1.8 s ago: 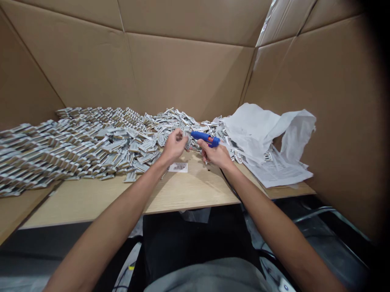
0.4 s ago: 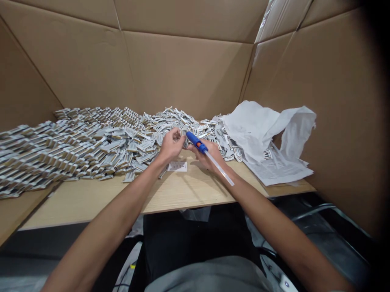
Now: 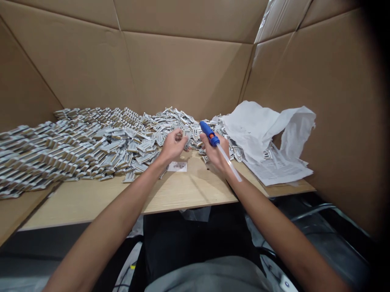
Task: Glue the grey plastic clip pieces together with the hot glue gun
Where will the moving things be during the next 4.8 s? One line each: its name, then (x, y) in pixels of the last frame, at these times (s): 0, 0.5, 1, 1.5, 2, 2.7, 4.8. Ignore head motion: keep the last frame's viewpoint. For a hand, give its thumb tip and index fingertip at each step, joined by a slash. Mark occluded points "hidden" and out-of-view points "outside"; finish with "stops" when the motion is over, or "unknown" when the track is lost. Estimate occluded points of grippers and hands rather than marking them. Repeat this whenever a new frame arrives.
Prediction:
blue hot glue gun: (210, 134) (218, 131) (224, 130) (216, 131) (210, 135) (208, 137) hidden
grey arched clip piece: (183, 135) (188, 138) (187, 139) (193, 144) (192, 141) (193, 141) (130, 112)
left hand: (192, 137)/(185, 139) (196, 141)/(192, 144) (195, 141)/(191, 145) (199, 149)/(198, 151) (191, 146)/(192, 142) (193, 138)/(193, 141) (132, 114)/(127, 118)
right hand: (201, 133)/(206, 144) (203, 132)/(204, 137) (209, 133)/(213, 137) (203, 136)/(203, 141) (198, 139)/(201, 142) (196, 143)/(201, 143) unknown

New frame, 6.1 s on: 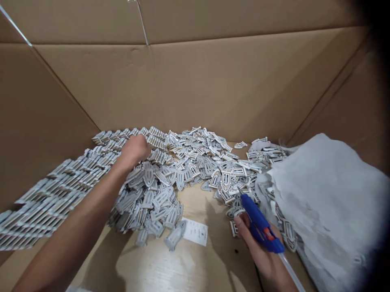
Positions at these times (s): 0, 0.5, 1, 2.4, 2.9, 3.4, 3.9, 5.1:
blue hot glue gun: (260, 223) (273, 223) (281, 231) (264, 242) (290, 243) (292, 238) (290, 237) (284, 236)
grey arched clip piece: (176, 234) (176, 234) hidden (181, 228) (181, 233) (147, 159) hidden hidden
left hand: (152, 148)/(148, 151) (201, 183)/(199, 183) (197, 222)/(198, 219) (177, 239)/(176, 232) (178, 243)/(175, 239) (151, 163)/(143, 159) (156, 152)/(150, 155) (174, 222)/(167, 231)
right hand: (234, 218)/(245, 231) (249, 222)/(255, 221) (256, 230)/(262, 226) (243, 239)/(245, 234) (259, 232)/(269, 239) (261, 233)/(275, 241) (257, 229)/(268, 236) (266, 228)/(266, 238)

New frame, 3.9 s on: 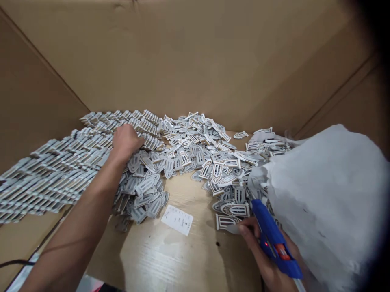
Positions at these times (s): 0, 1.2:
left hand: (142, 138)/(136, 140) (155, 212)/(147, 219)
right hand: (240, 227)/(251, 235) (250, 226)/(250, 236)

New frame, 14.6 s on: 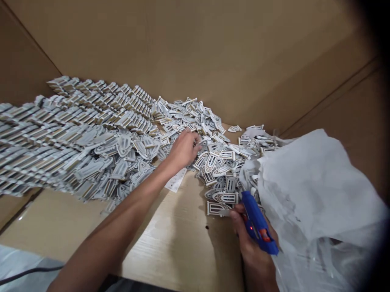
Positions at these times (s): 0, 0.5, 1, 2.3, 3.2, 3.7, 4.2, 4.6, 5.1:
blue hot glue gun: (258, 223) (252, 211) (229, 198) (231, 211) (217, 210) (219, 211) (220, 213) (217, 212) (215, 213)
grey arched clip piece: (198, 143) (203, 184) (198, 184) (178, 175) (188, 181) stops
thin grey backing piece: (225, 213) (216, 194) (203, 187) hidden hidden hidden hidden hidden hidden
left hand: (199, 147)/(199, 146) (207, 185)/(204, 178) (197, 187)/(200, 180) (190, 176)/(186, 172) (195, 191)/(197, 178) stops
right hand: (234, 210)/(238, 208) (223, 196)/(225, 198) (209, 189)/(213, 191) (213, 212)/(212, 205) (200, 217)/(206, 219) (197, 212)/(211, 222) (197, 212)/(211, 223) (194, 212)/(208, 221) (190, 211)/(206, 222)

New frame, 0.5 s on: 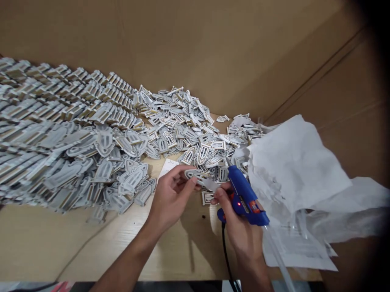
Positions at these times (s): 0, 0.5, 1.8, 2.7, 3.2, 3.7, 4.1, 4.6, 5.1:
blue hot glue gun: (246, 197) (224, 188) (227, 199) (214, 201) stops
grey arched clip piece: (197, 177) (192, 178) (171, 171) (182, 176) stops
thin grey backing piece: (211, 185) (197, 180) hidden hidden hidden hidden hidden hidden hidden
left hand: (201, 178)/(198, 171) (192, 181)/(194, 173) (183, 171)/(179, 166) (190, 185)/(191, 171) stops
right hand: (218, 187)/(220, 188) (204, 181)/(208, 183) (210, 204)/(207, 197) (198, 210)/(203, 211) (194, 205)/(207, 213) (194, 206)/(208, 214) (191, 206)/(205, 213) (188, 206)/(204, 214) (189, 208)/(204, 214)

